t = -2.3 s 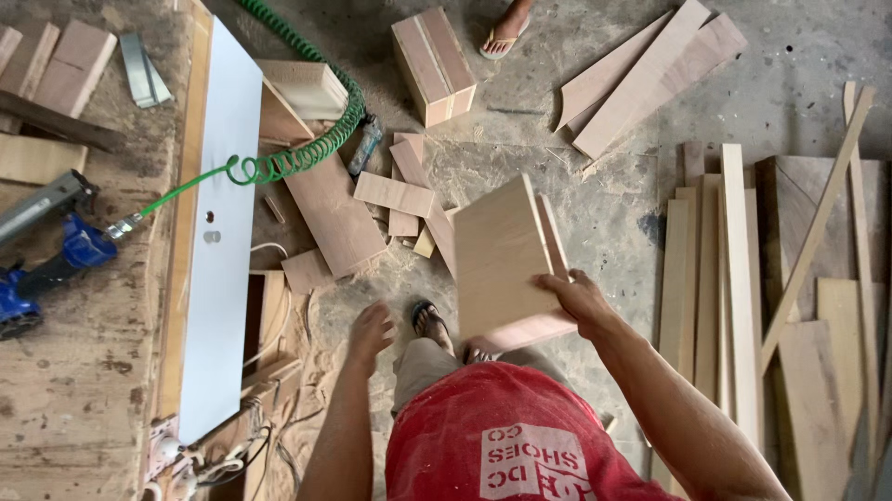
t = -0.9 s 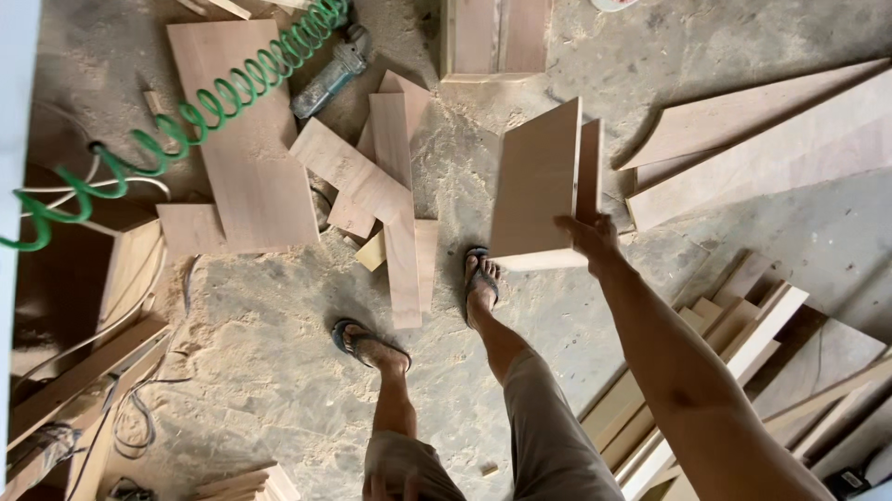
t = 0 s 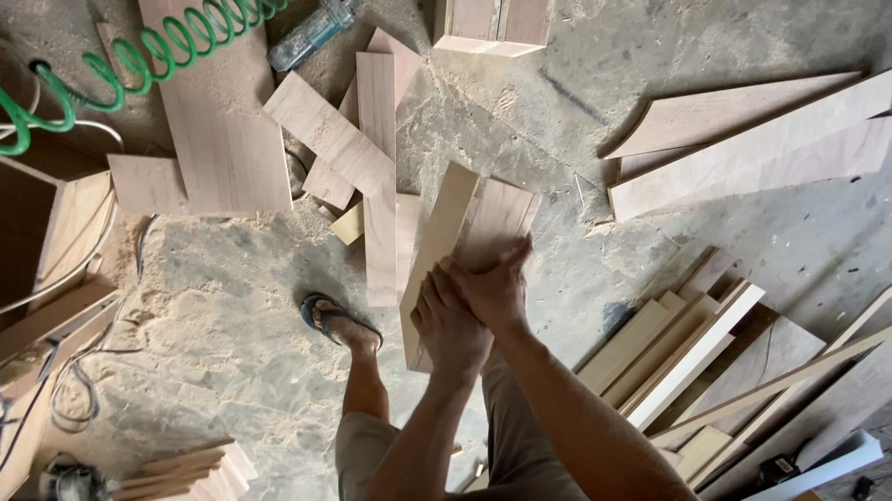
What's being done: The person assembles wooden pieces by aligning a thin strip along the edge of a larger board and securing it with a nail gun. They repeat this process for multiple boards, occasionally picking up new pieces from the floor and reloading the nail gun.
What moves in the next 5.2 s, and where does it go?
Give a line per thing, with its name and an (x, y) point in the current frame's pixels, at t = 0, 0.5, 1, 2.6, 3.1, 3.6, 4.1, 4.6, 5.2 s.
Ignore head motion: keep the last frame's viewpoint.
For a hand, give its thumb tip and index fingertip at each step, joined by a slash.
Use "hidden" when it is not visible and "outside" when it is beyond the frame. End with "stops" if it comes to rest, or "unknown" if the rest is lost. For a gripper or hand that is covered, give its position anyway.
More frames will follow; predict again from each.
assembled open plywood box: (467, 250) (463, 187) (494, 95) (441, 162) stops
left hand: (481, 311)/(435, 276) (439, 371)/(415, 341) (358, 449)/(314, 437) unknown
right hand: (445, 270)/(524, 242) (458, 226)/(504, 156) (485, 146)/(480, 75) outside outside outside unknown

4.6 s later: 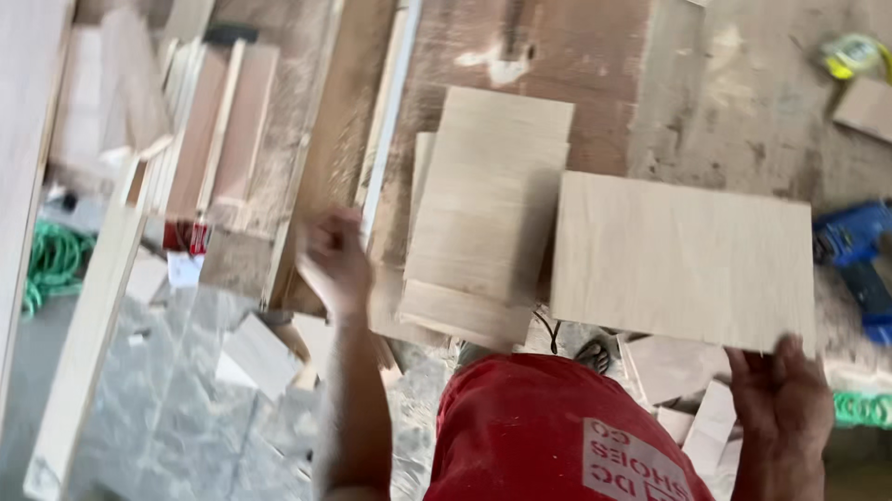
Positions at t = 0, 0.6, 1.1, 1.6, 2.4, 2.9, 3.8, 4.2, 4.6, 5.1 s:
large pale plywood board: (683, 260) (669, 270) (883, 255) outside (737, 208) (738, 218) (769, 206) (768, 211) (777, 212) (781, 215)
narrow pinkish plywood board: (219, 125) (226, 115) (402, 170) (623, 240) (661, 267) (678, 271) (697, 264) (697, 265) (701, 267) (704, 267)
blue pneumatic nail gun: (857, 257) (857, 257) (857, 257) (857, 257) (857, 257) outside outside stops
left hand: (341, 229)/(350, 240) (226, 191)/(195, 186) (310, 177)/(299, 172) (512, 241)/(525, 229) (595, 264)/(566, 239) (611, 260)/(602, 228) (620, 240)/(613, 214) stops
right hand: (781, 344)/(787, 344) (797, 348)/(791, 335) outside outside (820, 270)/(808, 260) (850, 288)/(887, 270) (824, 288)/(844, 258) (823, 287)/(841, 272) (838, 288)/(848, 277) (845, 288)/(848, 281)

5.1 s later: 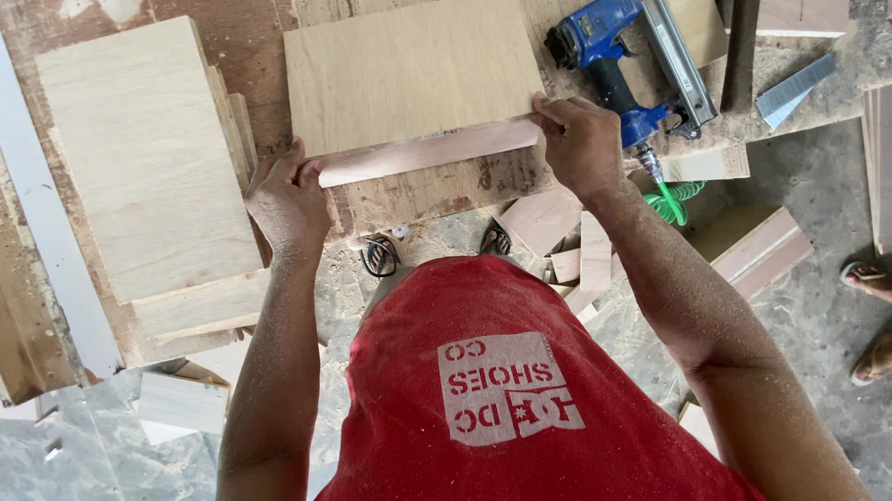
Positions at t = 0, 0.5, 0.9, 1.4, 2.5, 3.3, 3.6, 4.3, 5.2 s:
large pale plywood board: (411, 77) (411, 75) (387, 73) (412, 81) (401, 79) (398, 78) (395, 77) stops
narrow pinkish plywood board: (426, 152) (425, 153) (411, 156) (431, 158) (447, 152) (437, 153) stops
blue pneumatic nail gun: (627, 67) (627, 67) hidden hidden (623, 63) (627, 83) (611, 80) (603, 83) (523, 93)
left hand: (320, 165)/(300, 147) (313, 167)/(301, 148) (297, 176)/(300, 165) (316, 169)/(308, 155) (426, 147)/(416, 135) (413, 144)/(418, 134) (415, 147)/(418, 133) (415, 150)/(419, 135) (414, 158)/(416, 135)
right hand: (534, 118)/(530, 111) (538, 119)/(530, 112) (531, 123)/(515, 112) (546, 123)/(538, 113) (586, 97)/(619, 81) (603, 110)/(645, 137) (594, 110)/(640, 134) (586, 115)/(626, 132) (517, 127)/(549, 134)

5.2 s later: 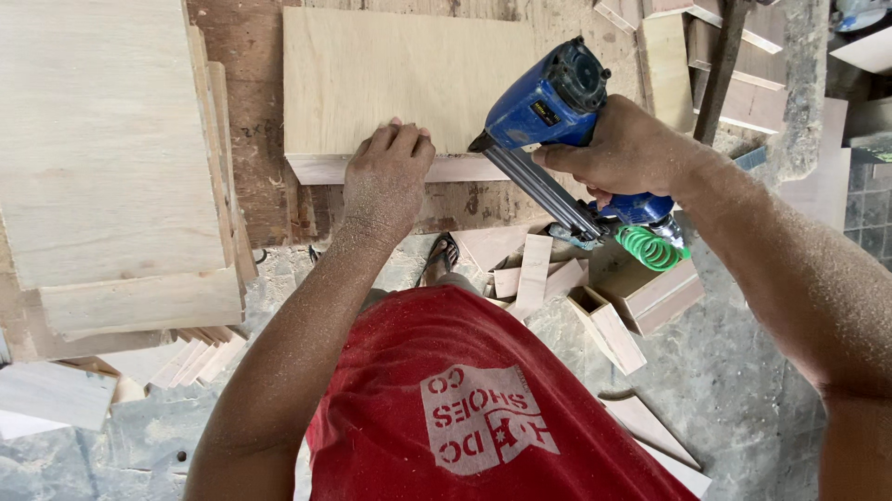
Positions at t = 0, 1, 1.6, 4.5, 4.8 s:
large pale plywood board: (407, 81) (375, 78) (368, 72) hidden (434, 56)
narrow pinkish plywood board: (435, 170) (391, 169) (383, 169) hidden (434, 131)
blue pneumatic nail gun: (557, 136) (437, 132) (402, 132) hidden hidden
left hand: (414, 167)/(423, 145) (315, 166)/(304, 135) (316, 165)/(304, 143) (350, 240)/(326, 202) (323, 307)/(328, 274)
right hand: (541, 166)/(570, 179) (453, 158)/(487, 179) (436, 153)/(467, 170) unknown

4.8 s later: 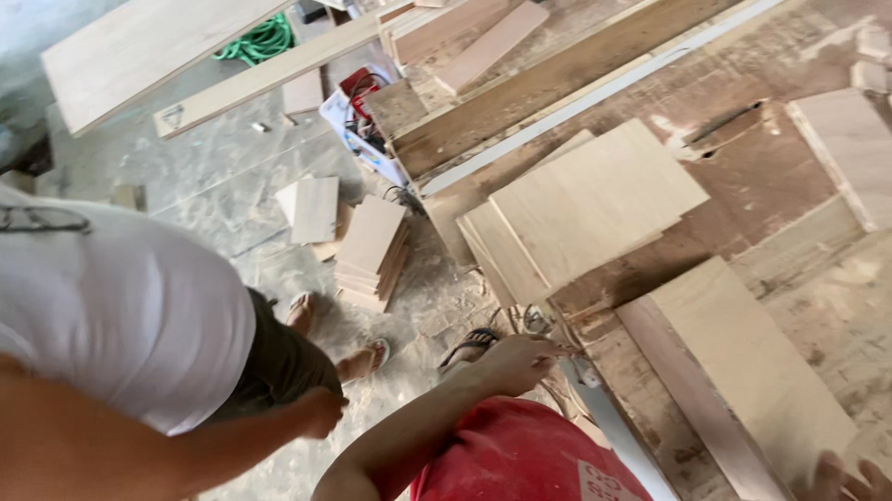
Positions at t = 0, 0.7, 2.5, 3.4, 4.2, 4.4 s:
large pale plywood board: (753, 369) (751, 364) (742, 325) (765, 414) (736, 394) (736, 394)
narrow pinkish plywood board: (690, 397) (680, 391) (709, 379) (748, 336) (764, 345) (764, 345)
left hand: (552, 366)/(576, 359) (528, 362)/(539, 358) (706, 322)/(678, 317) (653, 393)/(659, 388) unknown
right hand: (819, 442)/(853, 457) (758, 459)/(820, 462) (705, 404)/(807, 401) (744, 387)/(723, 394) (677, 371)/(657, 372) (680, 404)/(672, 412)

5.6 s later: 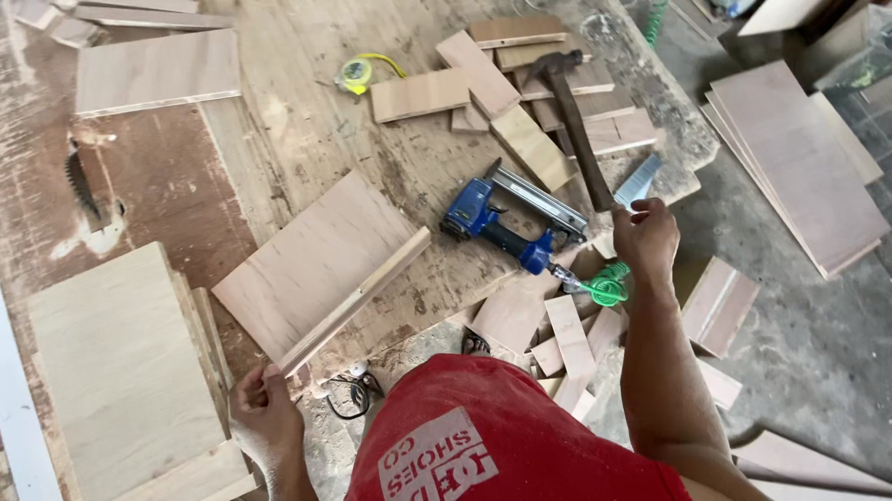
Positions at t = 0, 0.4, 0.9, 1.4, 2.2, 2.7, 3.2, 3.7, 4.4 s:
small pinkish wood block: (478, 72) (478, 72) (478, 72) (468, 73) (364, 180) (364, 173) (365, 194) (370, 195) (313, 212)
large pale plywood board: (123, 369) (123, 369) (123, 369) (123, 369) (123, 369) (123, 369) (117, 369) (127, 367) (50, 360)
left hand: (269, 376)/(263, 375) (275, 367)/(276, 371) (282, 362)/(289, 373) (288, 370)/(297, 385) (290, 350)/(293, 362) (193, 453)/(127, 480) (124, 459)/outside (112, 453)/(98, 486) outside
right hand: (619, 211)/(633, 214) (623, 203)/(636, 209) (583, 193)/(600, 175) (486, 120)/(504, 81) (384, 207)/(390, 183) (392, 218)/(405, 205) (404, 231)/(419, 231) (404, 232)/(429, 232) (282, 237)/(282, 172)

